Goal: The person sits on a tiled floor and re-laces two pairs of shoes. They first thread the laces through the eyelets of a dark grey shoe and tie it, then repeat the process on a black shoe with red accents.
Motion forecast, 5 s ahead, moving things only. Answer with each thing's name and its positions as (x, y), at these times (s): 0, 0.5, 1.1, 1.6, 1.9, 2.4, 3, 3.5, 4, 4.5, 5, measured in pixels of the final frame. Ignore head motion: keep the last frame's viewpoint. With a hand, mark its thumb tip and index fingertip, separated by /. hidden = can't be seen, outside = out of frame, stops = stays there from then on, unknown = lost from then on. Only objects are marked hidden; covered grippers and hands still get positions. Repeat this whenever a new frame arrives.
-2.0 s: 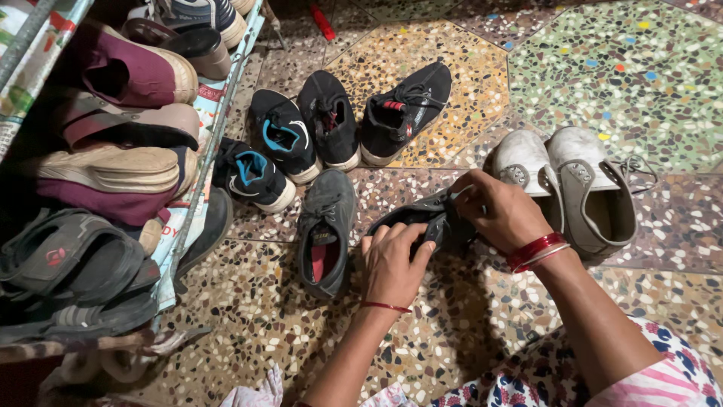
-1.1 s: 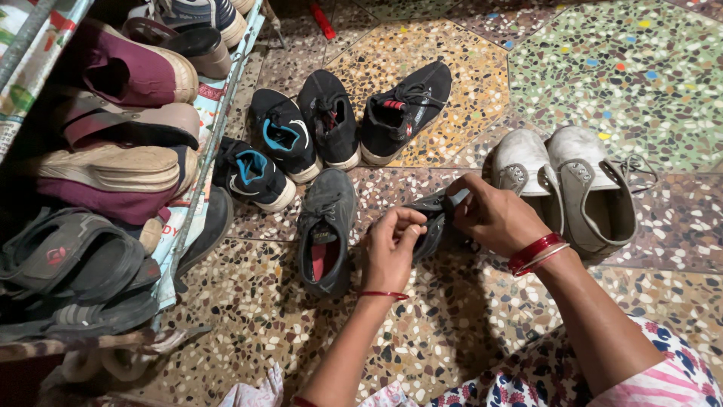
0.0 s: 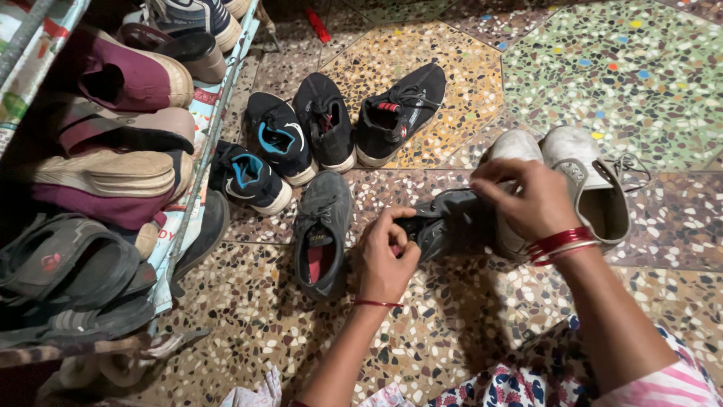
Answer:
black shoelace: (461, 198) (432, 210) (428, 211) (425, 208) (424, 208) (424, 205) (427, 200) (426, 197) stops
left hand: (408, 245)/(409, 217) (414, 225)/(411, 204) (419, 218)/(417, 202) (419, 211)/(420, 197) (418, 209)/(419, 196) (419, 210)/(418, 196) (421, 203)/(414, 197) (421, 202)/(417, 193) (425, 205)/(420, 196) (425, 205)/(421, 197) (430, 208)/(422, 189)
right hand: (480, 188)/(482, 179) (449, 216)/(441, 208) (449, 212)/(441, 207) (437, 215)/(438, 207) (430, 215)/(438, 205) (434, 209)/(436, 205) (437, 207)/(437, 197) (436, 207)/(436, 198) (438, 205)/(438, 196) stops

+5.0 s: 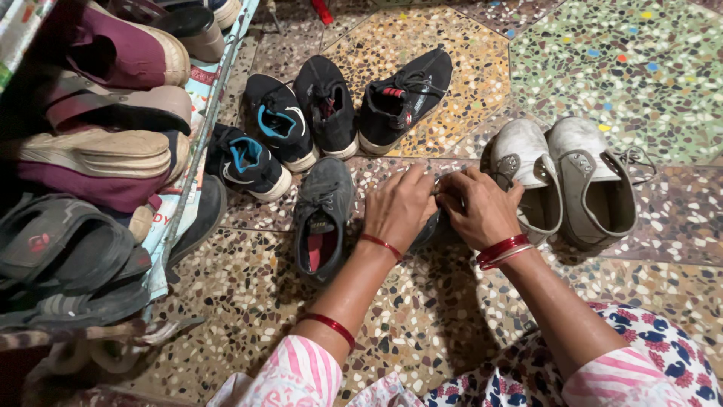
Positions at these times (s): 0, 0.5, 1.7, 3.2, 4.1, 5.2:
dark grey shoe with red insole: (433, 224) (427, 227) (431, 221) (419, 217) (430, 230) (414, 232)
black shoelace: (436, 188) (434, 194) (430, 196) (421, 204) (423, 215) (403, 219)
left hand: (434, 200)/(427, 180) (428, 198)/(423, 192) (418, 229)/(417, 225) (420, 249)/(409, 228) (419, 232)/(419, 230) (366, 226)/(371, 231)
right hand: (442, 198)/(446, 192) (441, 203)/(445, 194) (469, 225)/(456, 187) (464, 235)/(452, 189) (461, 231)/(439, 187) (440, 246)/(435, 195)

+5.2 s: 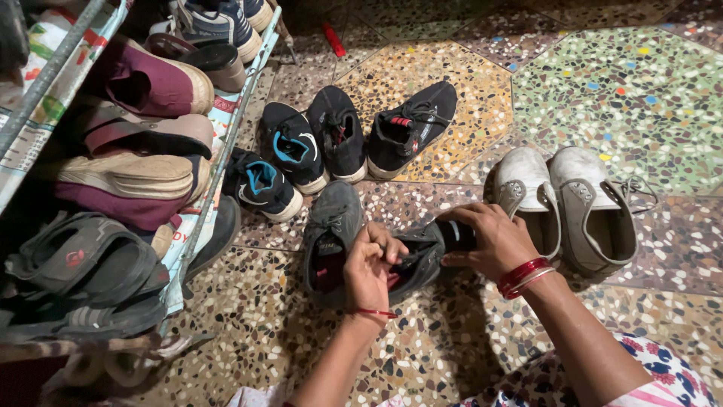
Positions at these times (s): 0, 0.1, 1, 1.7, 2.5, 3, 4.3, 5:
black shoelace: (411, 239) (413, 239) (417, 239) (419, 238) (404, 237) (416, 222) (409, 237) (417, 239)
left hand: (375, 244)/(380, 249) (380, 242)/(381, 248) (411, 249)/(403, 239) (415, 251)/(409, 247) (355, 235)/(359, 244) (414, 245)/(407, 246) (399, 225)/(390, 247) (412, 250)/(404, 245)
right hand: (446, 265)/(441, 215) (446, 263)/(441, 216) (446, 264)/(443, 217) (430, 257)/(440, 215) (432, 249)/(449, 219) stops

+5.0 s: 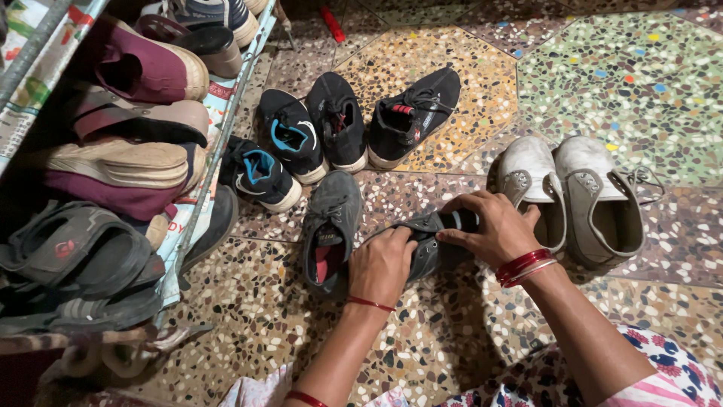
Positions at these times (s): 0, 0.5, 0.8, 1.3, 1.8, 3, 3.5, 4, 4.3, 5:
dark grey shoe with red insole: (423, 244) (424, 244) (423, 244) (414, 247) (423, 233) (474, 210) (480, 215) (475, 218) stops
black shoelace: (418, 230) (417, 230) (414, 230) (393, 225) (399, 226) (407, 195) (412, 191) (428, 182) (427, 174) (427, 182)
left hand: (413, 241)/(406, 236) (411, 242)/(407, 243) (406, 250)/(398, 258) (369, 197)/(366, 203) (397, 238)/(390, 225) (408, 181)/(406, 169) (400, 192)/(395, 184) (421, 173)/(423, 182) (421, 184)/(427, 198) (423, 219)/(422, 210)
right hand: (434, 235)/(445, 206) (438, 238)/(449, 211) (440, 238)/(456, 210) (457, 271)/(442, 205) (461, 229)/(468, 186) (515, 206)/(521, 195) (519, 209)/(524, 201) (509, 213)/(510, 202) (504, 212)/(507, 198) (492, 210)/(496, 198)

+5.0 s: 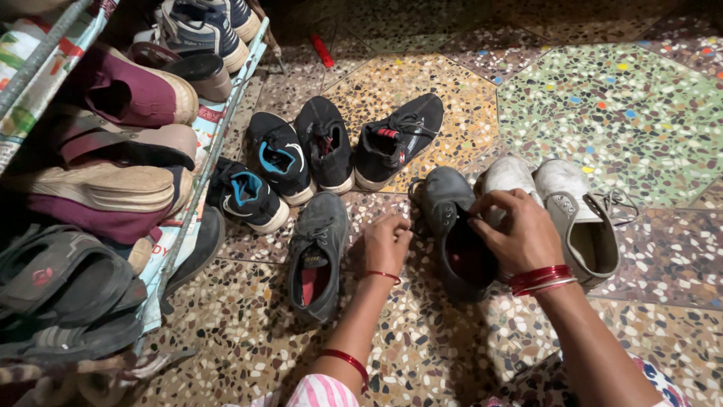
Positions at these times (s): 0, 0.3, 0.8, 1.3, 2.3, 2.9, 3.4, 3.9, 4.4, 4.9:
black shoelace: (412, 196) (410, 196) (416, 184) (420, 185) (446, 213) (448, 212) (442, 212) (415, 186) stops
left hand: (409, 233)/(408, 223) (407, 222)/(404, 221) (440, 205)/(441, 195) (440, 206)/(441, 200) (448, 204)/(447, 202) (447, 207)/(443, 202) (445, 202)/(441, 205) (447, 219)/(438, 213) (436, 208)/(434, 207) (442, 211)/(438, 208)
right hand: (475, 225)/(478, 213) (462, 216)/(470, 212) (457, 221)/(464, 208) (458, 225)/(462, 210) (457, 221)/(460, 216) (454, 217)/(461, 217) (459, 238)/(463, 201) (457, 258)/(448, 223) (459, 216)/(460, 209) (457, 211)/(460, 205)

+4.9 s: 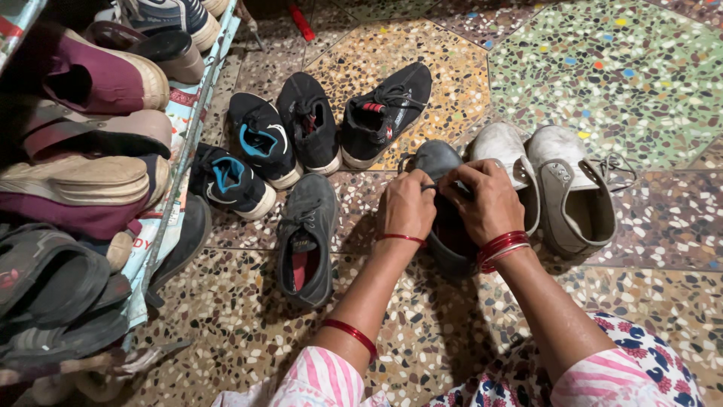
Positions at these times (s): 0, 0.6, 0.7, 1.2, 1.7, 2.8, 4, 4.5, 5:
dark grey shoe with red insole: (446, 209) (447, 215) (446, 216) (447, 216) (447, 214) (441, 212) (394, 212) stops
dark grey shoe with red insole: (307, 239) (307, 239) (307, 239) (307, 239) (307, 239) (307, 239) (315, 221) (351, 252) (351, 270)
black shoelace: (404, 165) (408, 168) (409, 167) (405, 166) (407, 161) (396, 169) (358, 184) stops
left hand: (432, 190)/(427, 187) (429, 193)/(427, 187) (430, 192)/(427, 185) (429, 192)/(422, 185) (427, 185)/(429, 180) (442, 204)/(433, 184) (341, 228)/(339, 207) (340, 264)/(337, 234) (351, 250)/(342, 246)
right hand: (445, 190)/(449, 183) (439, 188)/(445, 181) (439, 188)/(445, 180) (440, 187)/(444, 178) (444, 188)/(444, 177) (450, 189)/(450, 180) (404, 237)/(400, 229) (375, 274)/(368, 267) (368, 269)/(381, 239)

